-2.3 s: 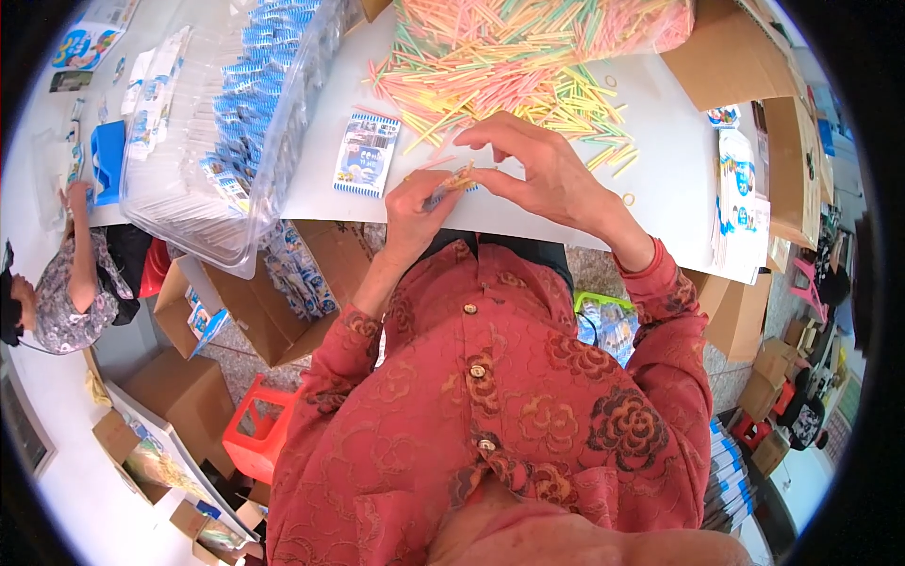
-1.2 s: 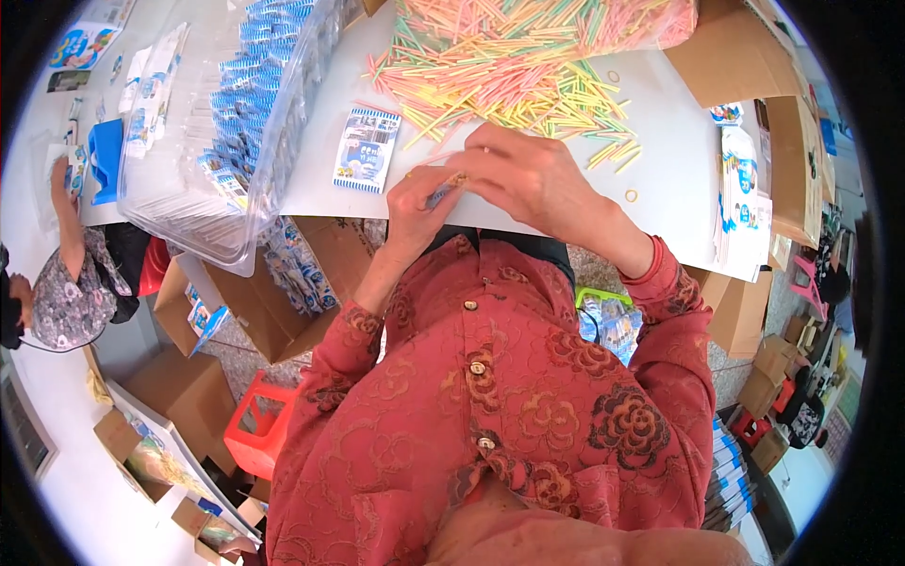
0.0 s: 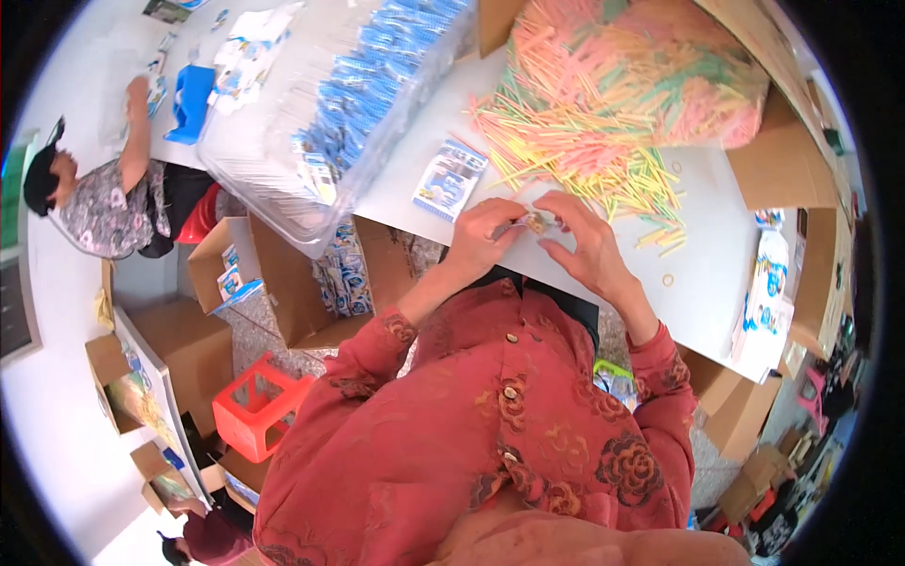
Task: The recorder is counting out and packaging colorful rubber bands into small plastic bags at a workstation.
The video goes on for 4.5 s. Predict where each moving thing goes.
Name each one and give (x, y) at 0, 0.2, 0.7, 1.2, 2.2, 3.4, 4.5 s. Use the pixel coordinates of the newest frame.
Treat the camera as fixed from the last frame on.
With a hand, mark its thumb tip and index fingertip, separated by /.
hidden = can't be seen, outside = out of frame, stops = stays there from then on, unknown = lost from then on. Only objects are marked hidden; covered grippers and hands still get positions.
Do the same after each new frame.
small blue-striped plastic bag: (526, 222) (548, 233) (473, 198) (516, 183) (287, 140) (319, 154) (312, 156)
left hand: (515, 233)/(521, 215) (526, 232)/(529, 217) (453, 203)/(453, 187) (443, 183)/(433, 155) (266, 146)/(267, 135) (305, 159)/(316, 117) (459, 194)/(435, 157)
right hand: (549, 241)/(541, 219) (551, 240)/(541, 218) (485, 210)/(488, 191) (523, 197)/(527, 179) (534, 204)/(528, 192) (542, 215)/(538, 207) (476, 180)/(480, 153)

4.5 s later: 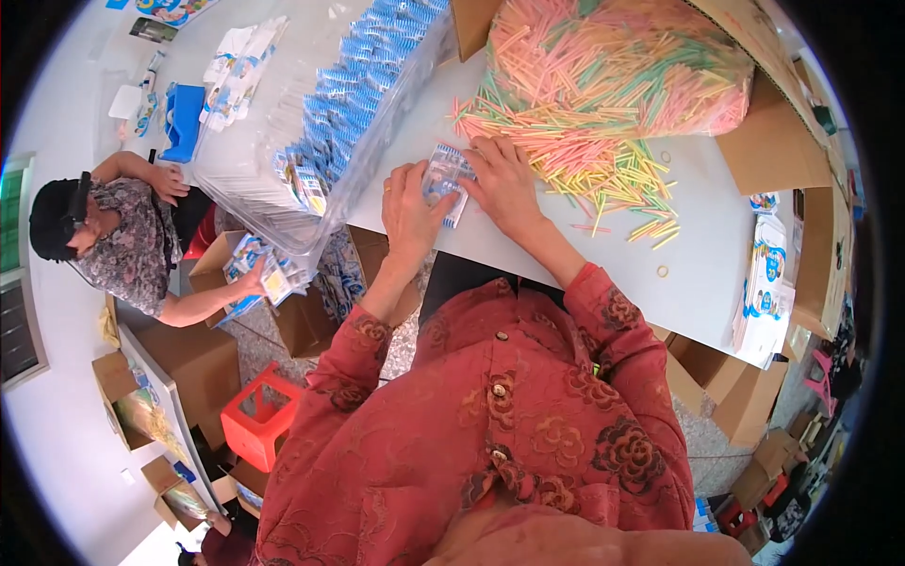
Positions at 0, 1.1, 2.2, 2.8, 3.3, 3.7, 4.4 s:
small blue-striped plastic bag: (447, 183) (447, 191) (508, 217) (515, 220) (519, 231) (524, 238) (528, 249)
left hand: (449, 199)/(423, 164) (421, 170)/(423, 171) (500, 221)/(492, 213) (507, 228)/(500, 230) (513, 234)/(503, 234) (514, 250)/(516, 241) (527, 252)/(531, 239)
right hand: (464, 184)/(466, 158) (474, 169)/(467, 157) (521, 207)/(523, 201) (546, 218)/(547, 189) (550, 243)/(548, 230) (546, 257)/(541, 243) (662, 246)/(656, 226)

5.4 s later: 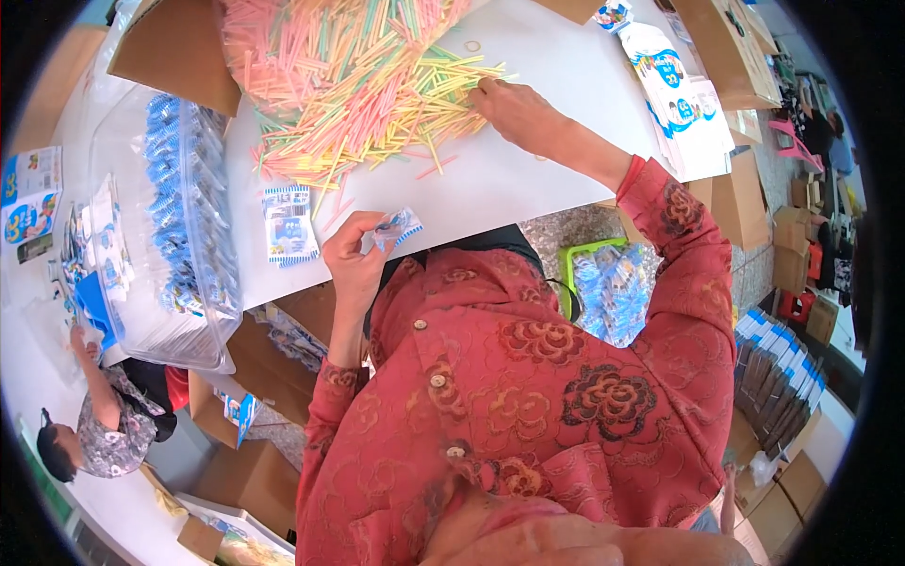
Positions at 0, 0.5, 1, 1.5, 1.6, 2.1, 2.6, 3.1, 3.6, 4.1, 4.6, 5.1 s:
small blue-striped plastic bag: (393, 231) (394, 231) (394, 230) (392, 230) (391, 229) (394, 217) (402, 208) (397, 207) (403, 198) (376, 199) (364, 202) (398, 185)
bunch of colorful sticks: hidden hidden hidden hidden (460, 108) (462, 98) (467, 129) (481, 101) (422, 160) (412, 166) (405, 171) (399, 176)
left hand: (389, 235)/(387, 222) (388, 236)/(385, 225) (389, 235)/(385, 223) (391, 233)/(383, 220) (390, 233)/(382, 220) (391, 223)/(385, 211) (397, 213)/(393, 204) (390, 211)/(388, 207) (393, 206)/(392, 195) (377, 196)/(367, 193) (375, 193)/(365, 190) (387, 197)/(382, 187)
right hand: (495, 114)/(480, 99) (482, 126)/(467, 113) (476, 137)/(463, 127) (481, 126)/(462, 114) (479, 122)/(463, 111) (454, 105)/(453, 97) (454, 130)/(454, 122) (461, 108)/(461, 100) (412, 173)/(407, 163) (373, 172)/(374, 159) (352, 162)/(341, 153) (373, 123)/(340, 125)

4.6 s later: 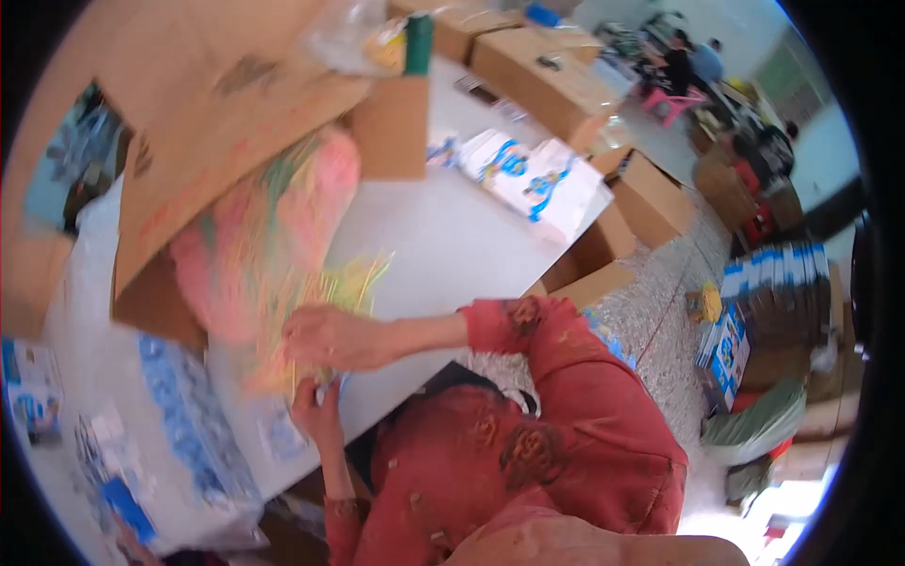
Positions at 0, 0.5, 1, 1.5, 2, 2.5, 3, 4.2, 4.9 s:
small blue-striped plastic bag: (328, 388) (347, 368) (333, 367) (340, 369) (314, 375) (311, 381) (312, 377) (329, 373) (338, 386)
bunch of colorful sticks: (344, 358) (344, 361) (328, 359) (336, 365) (310, 372) (305, 378) (305, 373) (331, 377) (338, 386)
left hand: (333, 379)/(325, 378) (342, 379)/(335, 373) (339, 376)/(333, 375) (342, 374)/(335, 370) (321, 381)/(312, 383) (318, 387)/(309, 386) (321, 385)/(312, 382) (320, 393)/(314, 387) (338, 393)/(332, 383)
right hand: (301, 365)/(294, 359) (300, 339)/(284, 341) (282, 352)/(282, 356) (293, 367)/(274, 347) (412, 385)/(390, 372) (414, 383)/(393, 373) (393, 357)/(380, 356) (343, 359)/(335, 355) (351, 381)/(331, 379)

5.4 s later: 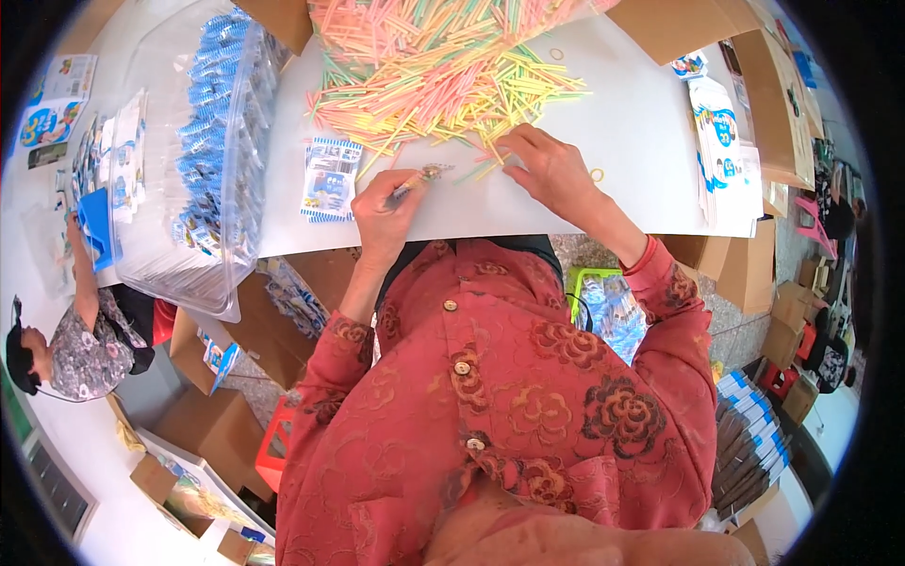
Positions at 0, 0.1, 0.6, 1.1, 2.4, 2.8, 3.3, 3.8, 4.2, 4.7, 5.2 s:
small blue-striped plastic bag: (416, 181) (416, 181) (420, 182) (422, 180) (426, 188) (428, 188) (424, 188) (431, 191) (426, 187) (436, 187) (421, 190)
right hand: (511, 170)/(501, 149) (507, 170)/(497, 149) (507, 171)/(487, 154) (513, 164)/(492, 148) (459, 173)/(445, 169) (456, 180)/(445, 173) (448, 180)/(436, 169) (445, 182)/(428, 161) (428, 142)/(414, 127) (407, 139)/(399, 132) (437, 139)/(428, 131)

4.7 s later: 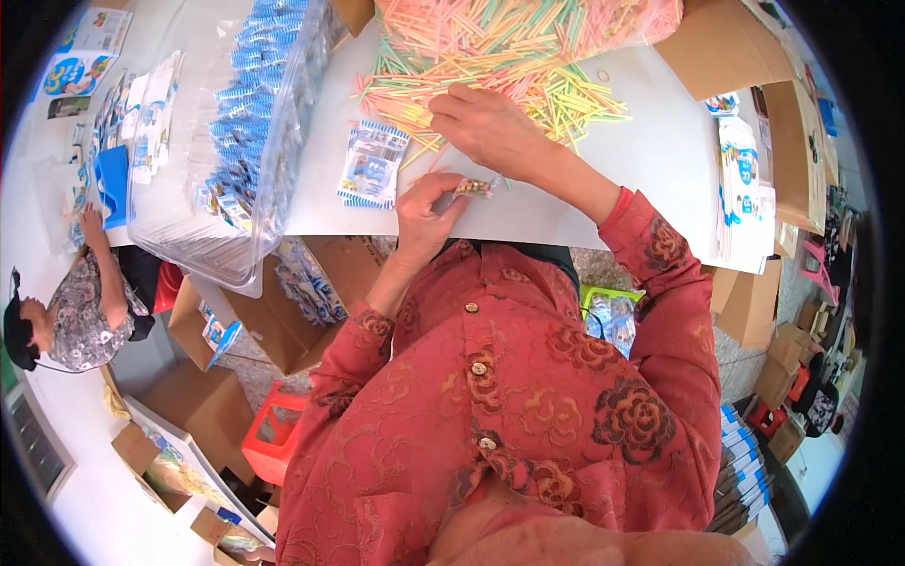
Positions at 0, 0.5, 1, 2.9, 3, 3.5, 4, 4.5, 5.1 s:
small blue-striped plastic bag: (474, 188) (459, 189) (461, 190) (467, 189) (466, 184) (480, 174) (473, 197) (456, 189) (245, 216)
bunch of colorful sticks: (474, 188) (459, 188) (466, 186) (472, 187) (466, 189) (477, 181) (472, 197) (454, 191) hidden
left hand: (460, 197)/(460, 182) (456, 196)/(456, 186) (463, 191)/(462, 183) (468, 194)/(467, 180) (464, 198)/(465, 183) (465, 194)/(467, 182) (471, 203)/(468, 184) (433, 206)/(435, 186) (254, 235)/(252, 212)
right hand: (454, 137)/(447, 129) (485, 142)/(477, 132) (630, 134)/(628, 114) (500, 194)/(484, 171) (500, 187)/(489, 168) (493, 193)/(485, 170) (496, 196)/(482, 181) (496, 196)/(489, 179) (507, 196)/(497, 190)

